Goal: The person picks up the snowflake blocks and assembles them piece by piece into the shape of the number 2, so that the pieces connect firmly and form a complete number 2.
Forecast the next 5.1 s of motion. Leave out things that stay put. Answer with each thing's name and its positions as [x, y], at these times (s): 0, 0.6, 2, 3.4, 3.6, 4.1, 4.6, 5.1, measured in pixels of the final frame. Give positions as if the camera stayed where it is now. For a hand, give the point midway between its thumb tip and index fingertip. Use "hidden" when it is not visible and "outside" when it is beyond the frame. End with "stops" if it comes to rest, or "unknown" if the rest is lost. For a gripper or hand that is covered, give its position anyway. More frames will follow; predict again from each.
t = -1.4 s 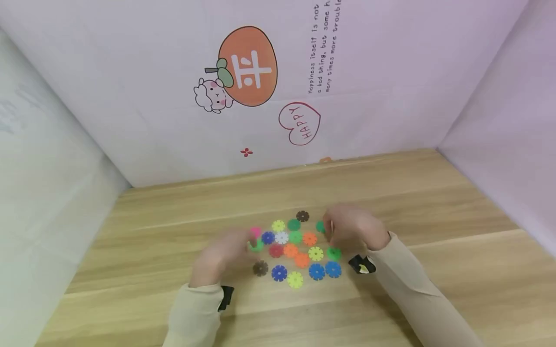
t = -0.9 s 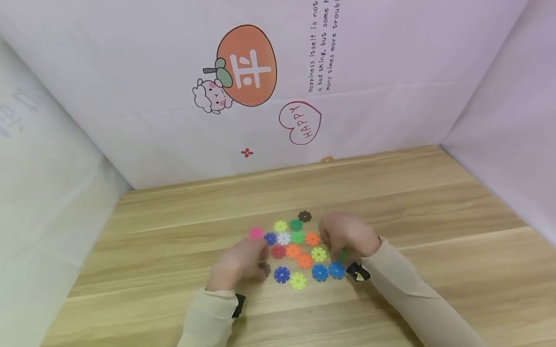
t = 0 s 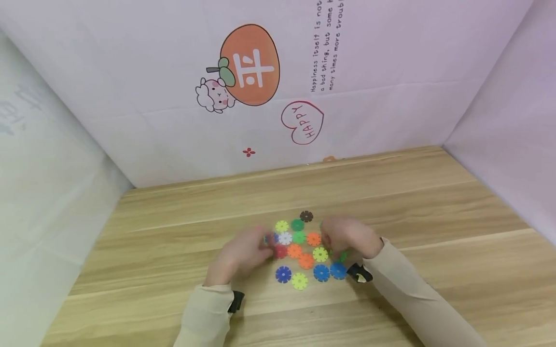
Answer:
brown snowflake block: [271, 242] [277, 223] [280, 216] hidden hidden hidden hidden hidden
bright green snowflake block: [342, 256] [302, 212] [286, 215] [283, 222] [283, 223] [282, 224] [280, 222] [280, 220]
left hand: [279, 251] [281, 219] [283, 213] [285, 225] [285, 225] [284, 223] stops
right hand: [342, 252] [307, 214] [295, 216] [329, 253] [330, 254] stops

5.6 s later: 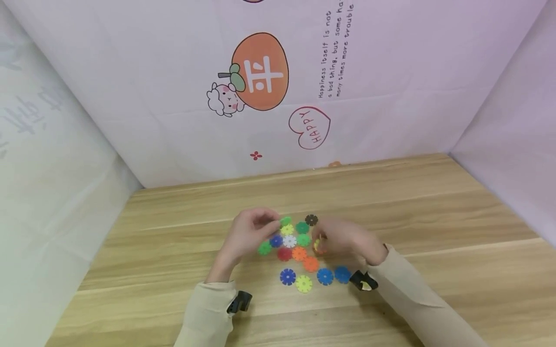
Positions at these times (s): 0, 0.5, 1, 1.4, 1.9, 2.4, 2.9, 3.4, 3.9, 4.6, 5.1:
brown snowflake block: hidden hidden hidden hidden hidden hidden [274, 249] [272, 248] [271, 247] [263, 242] [264, 242]
yellow snowflake block: [317, 245] [304, 219] [301, 224] [300, 224] [300, 226] [299, 232] [292, 233] [290, 232] [290, 231] [281, 226] [281, 226]
orange snowflake block: [320, 248] [320, 248] [320, 248] [320, 248] [320, 248] [320, 248] [320, 248] [320, 248] [317, 244] [299, 227] [294, 227]
left hand: [287, 223] [288, 225] [289, 226] [290, 227] [294, 229] [298, 233] [293, 232] [293, 229] [293, 229] [284, 225] [283, 225]
right hand: [325, 248] [308, 216] [305, 219] [305, 219] [304, 219] [301, 226] [303, 221] [321, 242] [323, 248] [305, 227] [299, 229]

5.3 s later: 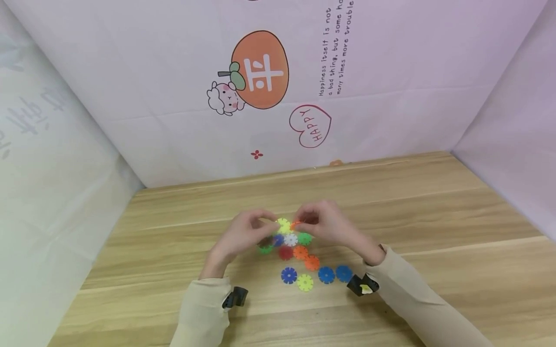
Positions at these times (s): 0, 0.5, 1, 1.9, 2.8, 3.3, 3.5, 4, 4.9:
yellow snowflake block: [282, 225] [281, 223] [282, 225] [283, 222] [282, 223] [283, 227] [283, 228] [282, 227] [272, 220]
orange snowflake block: [295, 226] [294, 224] [293, 225] [292, 222] [293, 223] [292, 229] [292, 229] [292, 228] [282, 222]
teal green snowflake block: hidden hidden hidden hidden hidden [333, 230] [330, 226] [330, 226] [304, 220]
right hand: [299, 228] [299, 228] [299, 228] [298, 223] [297, 225] [328, 219] [330, 227] [333, 232] [309, 220]

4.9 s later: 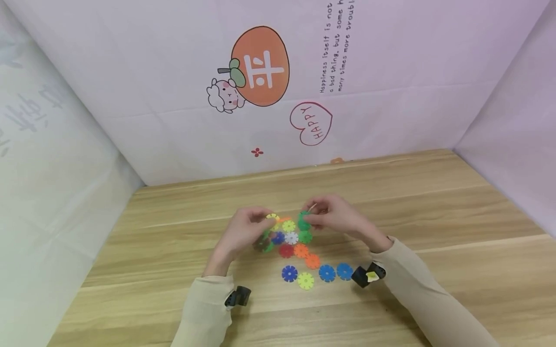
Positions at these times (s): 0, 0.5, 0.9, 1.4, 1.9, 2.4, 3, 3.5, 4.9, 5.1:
brown snowflake block: [260, 244] [261, 245] [262, 247] [265, 249] [268, 251] [275, 269] [264, 265] [265, 266] [268, 262] [269, 263]
bright green snowflake block: [267, 235] hidden hidden hidden [273, 241] [276, 257] [265, 254] stops
yellow snowflake block: [272, 219] [274, 221] [275, 222] [276, 224] [277, 227] [278, 247] [267, 243] stops
teal green snowflake block: [304, 219] [300, 222] [299, 223] [299, 221] [299, 220] [296, 229] [284, 224] [286, 225] [284, 221] [283, 222]
orange snowflake block: [313, 261] [313, 261] [313, 261] [313, 261] [313, 261] [313, 261] [313, 261] [310, 259] [299, 222] [297, 221]
left hand: [283, 221] [285, 224] [288, 224] [290, 225] [293, 227] [301, 228] [290, 225] [290, 224] [288, 220] [286, 220]
right hand: [309, 218] [304, 221] [303, 220] [304, 218] [302, 217] [298, 219] [313, 253] [315, 263] [307, 222] [304, 221]

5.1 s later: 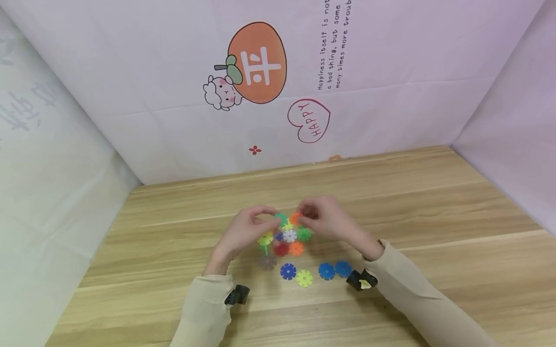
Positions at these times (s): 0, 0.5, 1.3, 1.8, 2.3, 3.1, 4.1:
orange snowflake block: [295, 219] [291, 221] [291, 218] [291, 217] [288, 216] [287, 215] [284, 214]
light blue snowflake block: [327, 271] [327, 271] [327, 271] [327, 271] [327, 271] [321, 267] [306, 212]
right hand: [302, 219] [296, 223] [297, 216] [295, 219] [312, 244] [329, 270] [306, 218]

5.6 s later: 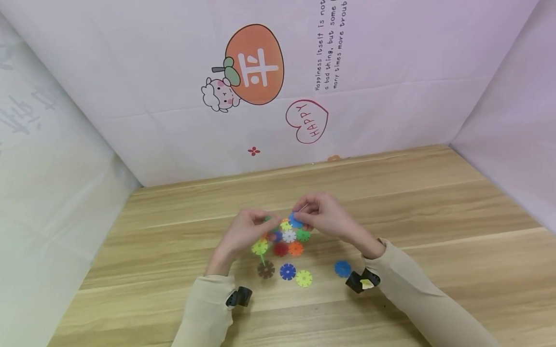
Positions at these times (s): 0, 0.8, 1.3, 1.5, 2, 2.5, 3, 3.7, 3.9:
brown snowflake block: [266, 270] [274, 273] [273, 273] [273, 280] [266, 283] stops
bright green snowflake block: [262, 258] [269, 262] [269, 262] [268, 268] [261, 271] stops
yellow snowflake block: [260, 247] [264, 249] [264, 250] [263, 255] [255, 258] stops
orange snowflake block: [266, 236] [267, 238] hidden hidden hidden [258, 245] stops
teal green snowflake block: [268, 220] [269, 220] [270, 222] [269, 225] [266, 239] [265, 237] stops
light blue snowflake block: [295, 220] [294, 218] [294, 219] [294, 222] [284, 223] [282, 223] [282, 223] [276, 217] [277, 219]
yellow snowflake block: [304, 279] [304, 279] [304, 279] [304, 279] [304, 279] [304, 279] [299, 266] [293, 220] [291, 221]
right hand: [300, 217] [299, 215] [299, 215] [298, 217] [321, 250] [308, 279] [306, 263] [304, 221] [301, 221]

